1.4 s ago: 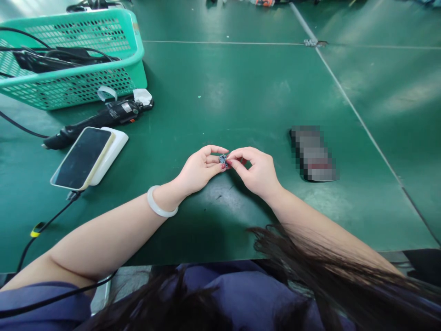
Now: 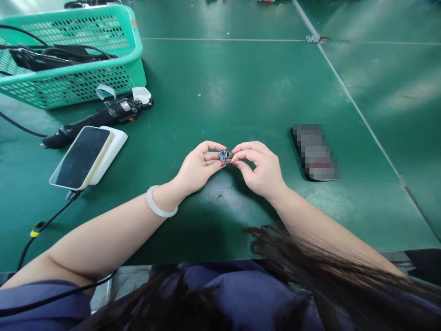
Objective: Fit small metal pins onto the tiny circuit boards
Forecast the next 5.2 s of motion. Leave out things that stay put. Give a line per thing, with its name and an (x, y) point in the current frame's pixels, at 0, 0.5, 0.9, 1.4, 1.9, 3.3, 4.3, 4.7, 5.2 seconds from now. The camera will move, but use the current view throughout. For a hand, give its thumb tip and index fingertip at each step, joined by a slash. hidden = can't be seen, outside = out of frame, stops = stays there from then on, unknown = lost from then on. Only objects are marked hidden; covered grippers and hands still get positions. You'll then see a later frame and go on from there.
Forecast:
tiny blue-grey circuit board: (224, 156) (226, 163) (228, 166) (224, 158) (217, 149) (223, 160) (219, 153) stops
left hand: (229, 162)/(223, 151) (228, 163)/(227, 156) (229, 163)/(230, 160) (222, 158)/(221, 155) (213, 149)/(216, 142) (227, 164)/(223, 156) (223, 158)/(216, 151) (225, 162)/(219, 156) (223, 159)/(219, 153)
right hand: (235, 159)/(232, 165) (235, 156)/(228, 163) (235, 160)/(227, 168) (244, 150)/(234, 152) (234, 159)/(232, 163) (232, 155)/(228, 160) (230, 154)/(227, 157) (230, 156)/(229, 160) (232, 162)/(234, 162)

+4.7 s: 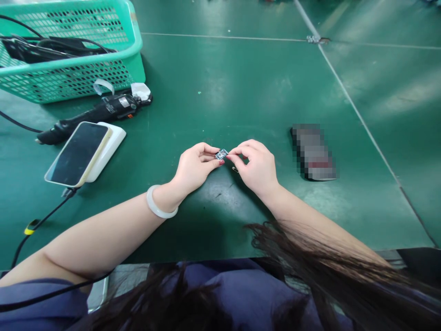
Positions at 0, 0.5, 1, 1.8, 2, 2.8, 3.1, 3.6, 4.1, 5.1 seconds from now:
tiny blue-grey circuit board: (221, 154) (221, 152) (221, 152) (223, 158) (226, 161) (225, 161) (224, 159) (221, 157) (191, 168) (124, 191)
left hand: (225, 161)/(219, 154) (223, 158)/(219, 151) (224, 157)/(219, 151) (225, 164)/(222, 156) (226, 168)/(224, 159) (225, 167)/(225, 158) (224, 165)/(225, 156) (225, 155)/(224, 149) (201, 172)/(198, 162) (133, 191)/(138, 184)
right hand: (230, 154)/(229, 158) (232, 161)/(234, 160) (233, 161)/(231, 165) (243, 157)/(240, 162) (240, 154)/(237, 160) (233, 159)/(229, 158) (229, 162)/(226, 159) (223, 160)/(224, 159) (217, 169)/(217, 163) (223, 162)/(221, 159)

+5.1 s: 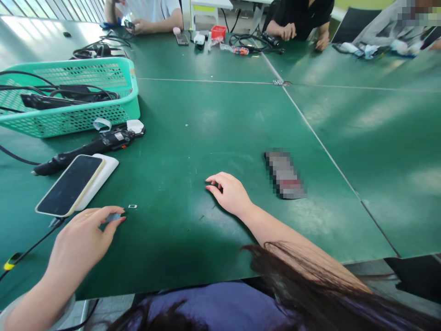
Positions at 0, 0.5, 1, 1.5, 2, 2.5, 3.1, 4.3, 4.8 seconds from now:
tiny blue-grey circuit board: (114, 218) (137, 205) (190, 175) (187, 180) (188, 178) (196, 181) stops
small rectangular metal clip: (132, 206) (132, 206) (132, 206) (199, 185) (201, 185) (202, 184) (199, 183) hidden hidden
left hand: (122, 217)/(128, 211) (144, 203)/(144, 203) (195, 174)/(193, 173) (189, 174)/(189, 170) (194, 182)/(192, 170) (201, 187)/(200, 173) (203, 188)/(202, 175) stops
right hand: (207, 187)/(206, 183) (207, 187)/(205, 184) (202, 195)/(200, 179) (202, 187)/(199, 185) (205, 186)/(197, 187) (204, 182)/(201, 182) (201, 184)/(203, 189) stops

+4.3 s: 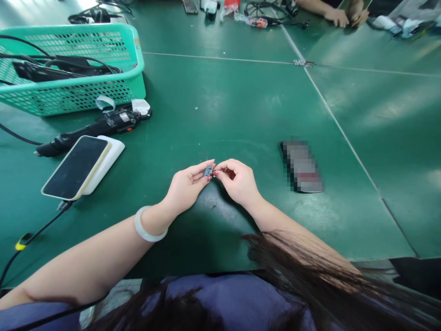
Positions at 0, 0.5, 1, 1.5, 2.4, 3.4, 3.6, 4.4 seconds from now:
left hand: (213, 177)/(214, 162) (214, 176)/(215, 165) (215, 175)/(213, 169) (214, 175)/(211, 166) (206, 166)/(202, 159) (206, 166)/(204, 160) (208, 167)/(207, 161) (213, 170)/(212, 165)
right hand: (214, 172)/(215, 175) (214, 172)/(213, 174) (213, 174)/(213, 176) (214, 172)/(216, 173) (231, 167)/(222, 169) (223, 169)/(222, 173) (221, 171)/(221, 176) (224, 165)/(220, 173)

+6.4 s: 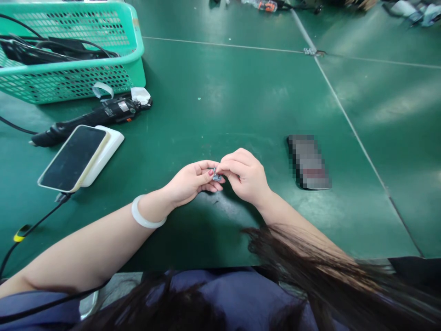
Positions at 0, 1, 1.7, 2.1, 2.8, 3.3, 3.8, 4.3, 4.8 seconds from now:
tiny blue-grey circuit board: (216, 176) (204, 155) (209, 161) (207, 159) (208, 159) (208, 160) (211, 163) stops
small metal contact pin: hidden hidden hidden (227, 168) (236, 159) (230, 164) (225, 168) (225, 164) (218, 166)
left hand: (221, 171)/(221, 172) (205, 156)/(198, 153) (215, 167)/(202, 162) (211, 162)/(199, 159) (212, 163)/(201, 160) (213, 163)/(201, 159) (216, 168)/(205, 163) (218, 169)/(206, 164) (219, 172)/(208, 165)
right hand: (222, 167)/(215, 175) (211, 167)/(211, 170) (216, 163)/(219, 167) (230, 164)/(229, 165) (242, 159)/(237, 162) (232, 163)/(223, 167) (231, 167)/(230, 171) (231, 163)/(228, 166) (223, 162)/(219, 169)

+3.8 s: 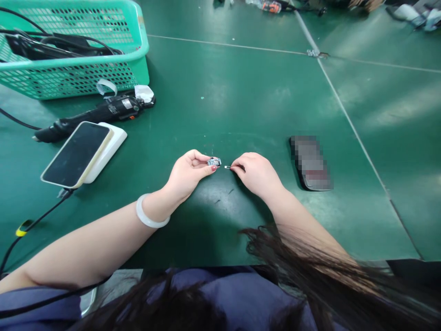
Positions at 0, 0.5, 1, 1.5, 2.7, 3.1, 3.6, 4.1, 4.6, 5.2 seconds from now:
tiny blue-grey circuit board: (214, 162) (216, 162) (215, 165) (215, 166) (210, 166) (168, 181) (97, 194) (94, 198) (130, 188) (209, 154)
left hand: (219, 167)/(208, 161) (221, 168)/(209, 163) (222, 171)/(211, 164) (222, 172)/(211, 165) (212, 165)/(208, 161) (176, 183)/(171, 176) (104, 195)/(104, 190) (105, 195)/(103, 192) (148, 190)/(148, 186) (217, 153)/(214, 152)
right hand: (233, 166)/(232, 170) (233, 162)/(230, 165) (226, 161)/(221, 167) (224, 163)/(220, 169) (213, 169)/(212, 166) (224, 164)/(223, 151) (224, 164)/(220, 154) (221, 164)/(218, 156) (220, 165)/(217, 158) (217, 172)/(213, 161)

